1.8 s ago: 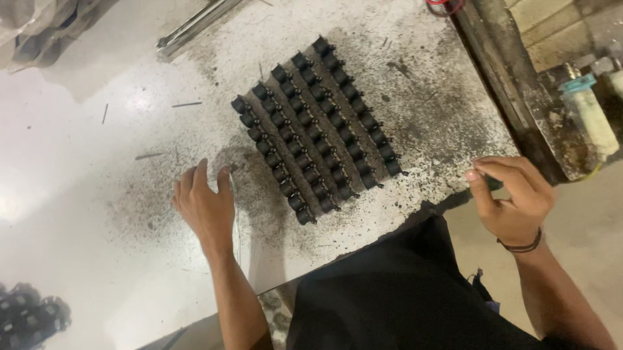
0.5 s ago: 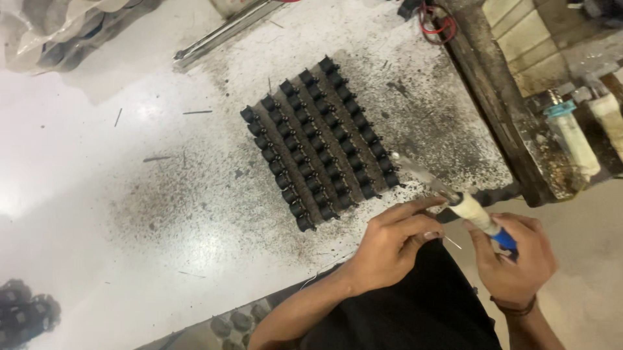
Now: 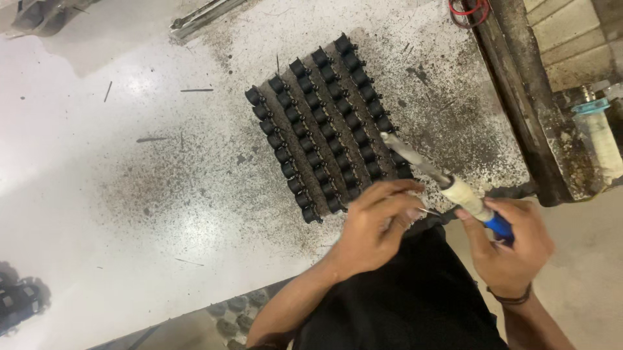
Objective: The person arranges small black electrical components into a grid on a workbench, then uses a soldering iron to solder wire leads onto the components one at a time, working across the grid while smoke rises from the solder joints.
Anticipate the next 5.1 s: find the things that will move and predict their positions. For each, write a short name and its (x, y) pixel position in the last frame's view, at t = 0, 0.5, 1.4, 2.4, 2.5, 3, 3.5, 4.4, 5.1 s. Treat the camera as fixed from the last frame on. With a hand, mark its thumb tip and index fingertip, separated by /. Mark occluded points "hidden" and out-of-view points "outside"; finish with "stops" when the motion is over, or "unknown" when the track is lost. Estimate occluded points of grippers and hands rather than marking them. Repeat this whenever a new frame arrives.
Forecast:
soldering iron with blue and cream handle: (460, 194) (483, 204) (533, 248) (522, 248) (524, 249) (531, 229) (513, 235) (514, 196) (525, 173)
thin solder wire: (428, 211) (493, 232) (414, 190) hidden hidden (414, 180) (418, 185) (414, 162) (401, 139)
left hand: (413, 217)/(421, 207) (472, 226)/(483, 218) (401, 197)/(406, 184) (411, 194)/(415, 183) (407, 193)/(412, 176) (394, 187)/(400, 168) (401, 186)/(407, 169) (389, 176)/(400, 157) (374, 156)/(385, 134)
right hand: (459, 213)/(488, 203) (500, 240)/(484, 176) (510, 239)/(513, 215) (494, 250)/(491, 229) (502, 250)/(499, 223) (515, 229)/(519, 206) (490, 229)/(494, 206) (488, 192)/(491, 173) (512, 166)/(512, 149)

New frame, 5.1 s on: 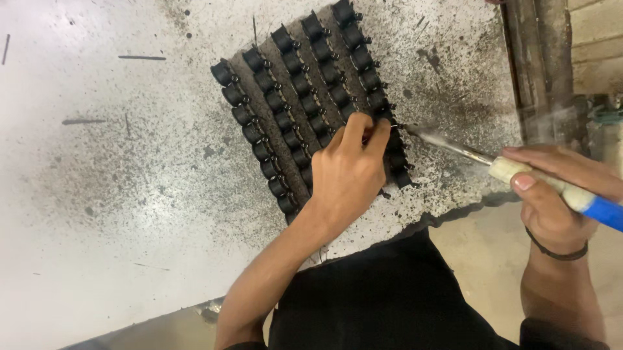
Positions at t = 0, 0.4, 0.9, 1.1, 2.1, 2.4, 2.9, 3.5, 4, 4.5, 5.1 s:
soldering iron with blue and cream handle: (531, 181) (515, 187) (525, 153) (522, 149) (523, 124) (512, 120) (527, 105) (514, 89) (527, 71) (503, 52) (498, 46)
thin solder wire: (395, 125) (404, 129) (402, 101) (388, 105) (380, 81) (385, 84) (382, 66) (376, 61) (367, 45) (305, 178) (302, 180)
left hand: (369, 150)/(384, 125) (381, 157)/(391, 135) (377, 116)/(394, 95) (361, 126)/(374, 107) (354, 97)/(371, 78) (363, 103)/(372, 92) (345, 91)/(361, 68) (356, 80)/(364, 70) (335, 65)/(347, 51) (340, 48)/(352, 32) (339, 42)/(347, 35)
right hand: (519, 173)/(519, 152) (480, 176)/(487, 150) (513, 147)/(507, 131) (507, 144)/(505, 128) (502, 116)/(501, 93) (481, 109)/(482, 84) (500, 84)/(494, 69) (476, 80)/(477, 63) (498, 55)/(492, 40) (471, 51)/(469, 29) (463, 42)/(461, 18)

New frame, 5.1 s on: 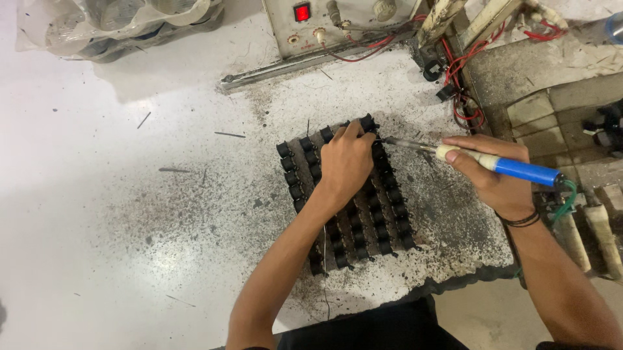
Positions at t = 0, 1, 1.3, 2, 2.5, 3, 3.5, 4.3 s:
soldering iron with blue and cream handle: (472, 157) (469, 141) (467, 140) (472, 152) (448, 149) (435, 141) (450, 157) (443, 165)
thin solder wire: (324, 243) (318, 234) (323, 240) (302, 249) (313, 252) (318, 252) (308, 268) (311, 270)
left hand: (364, 144)/(370, 141) (357, 122)/(366, 113) (362, 133)/(366, 131) (331, 124)/(334, 116) (344, 144)/(351, 138) (348, 145)/(355, 138) (334, 143)/(336, 136) (348, 157)/(351, 153)
right hand: (448, 153)/(446, 139) (450, 138)/(447, 124) (446, 139)/(444, 124) (457, 143)/(453, 130) (427, 146)/(423, 133) (408, 139)/(408, 125) (431, 151)/(427, 136) (418, 160)/(419, 147)

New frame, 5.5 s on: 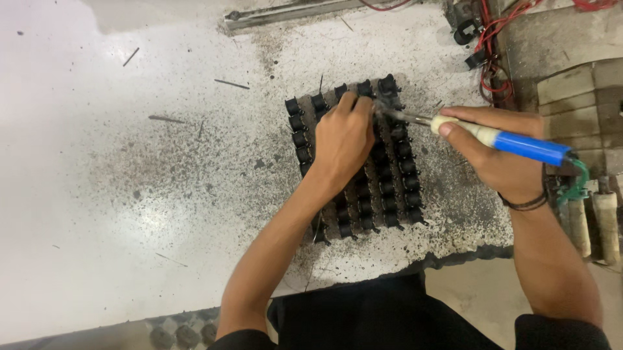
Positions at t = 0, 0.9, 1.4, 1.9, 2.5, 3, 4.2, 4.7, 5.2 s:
soldering iron with blue and cream handle: (472, 131) (468, 158) (485, 172) (484, 188) (486, 177) (495, 206) (488, 204) (487, 211) (481, 205)
thin solder wire: (318, 228) (312, 251) (298, 270) (298, 274) (299, 273) (295, 270) (242, 277) (277, 288) (286, 282)
left hand: (362, 114)/(364, 108) (365, 145)/(370, 138) (351, 134)/(359, 125) (367, 157)/(376, 149) (367, 150)/(371, 144) (375, 142)/(371, 140) (275, 103)/(298, 91) (369, 169)/(380, 159) (376, 172)/(385, 162)
right hand: (448, 127)/(451, 113) (440, 150)/(443, 133) (466, 163)/(466, 147) (460, 178)/(463, 166) (459, 170)/(463, 154) (476, 196)/(478, 182) (472, 196)/(471, 181) (467, 201)/(468, 186) (451, 197)/(455, 176)

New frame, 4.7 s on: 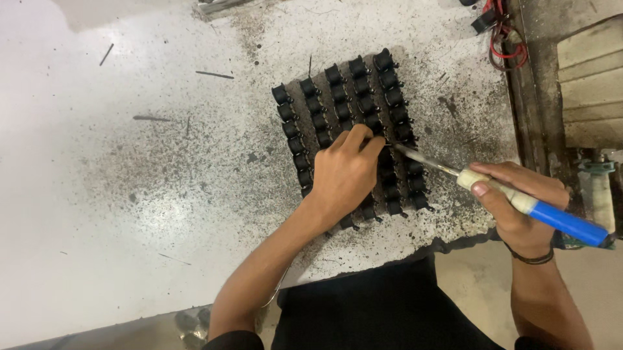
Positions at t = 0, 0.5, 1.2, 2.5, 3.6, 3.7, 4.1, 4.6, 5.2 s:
soldering iron with blue and cream handle: (498, 192) (491, 187) (508, 215) (508, 236) (515, 261) (514, 260) (507, 262) (510, 261) (509, 287)
thin solder wire: (280, 282) (290, 274) (390, 165) (397, 182) (399, 197) (403, 197) (405, 198) (394, 193) (401, 214)
left hand: (369, 153)/(380, 142) (377, 155)/(386, 144) (369, 177)/(381, 164) (375, 198)/(388, 183) (377, 213)/(390, 194) (380, 211)/(393, 195) (385, 213)/(398, 197) (381, 202)/(386, 194) (386, 228)/(393, 214)
right hand: (476, 181)/(478, 164) (458, 179)/(462, 156) (485, 205)/(487, 189) (483, 222)/(487, 205) (493, 248)/(498, 230) (490, 247)/(495, 227) (478, 246)/(485, 227) (481, 250)/(487, 225) (483, 272)/(489, 251)

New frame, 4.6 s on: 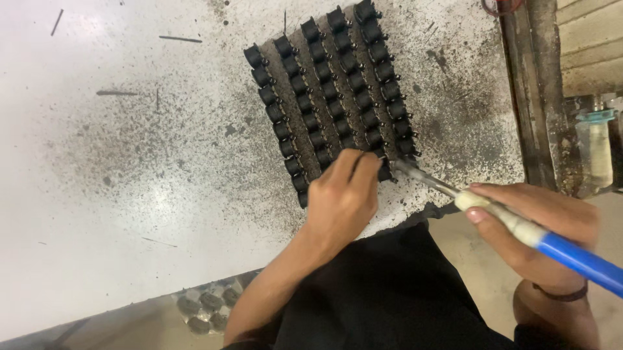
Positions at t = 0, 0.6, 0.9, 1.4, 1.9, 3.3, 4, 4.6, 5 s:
soldering iron with blue and cream handle: (504, 220) (503, 247) (496, 251) (483, 254) (479, 261) (479, 236) (468, 235) (491, 209) (476, 209)
thin solder wire: (382, 158) (391, 181) (394, 181) (397, 180) (359, 190) (360, 173) (368, 170) (348, 168) (362, 151)
left hand: (369, 169)/(373, 159) (376, 197)/(382, 181) (377, 197)/(386, 181) (381, 196)/(391, 177) (342, 206)/(350, 190) (337, 191)/(352, 165) (350, 186)/(360, 169) (327, 185)/(338, 167) (347, 163)/(352, 148)
right hand: (474, 211)/(480, 185) (476, 233)/(482, 212) (464, 234)/(472, 215) (451, 248)/(460, 220) (461, 252)/(464, 231) (456, 223)/(462, 204) (439, 216)/(448, 198) (459, 193)/(461, 180) (454, 195)/(459, 181)

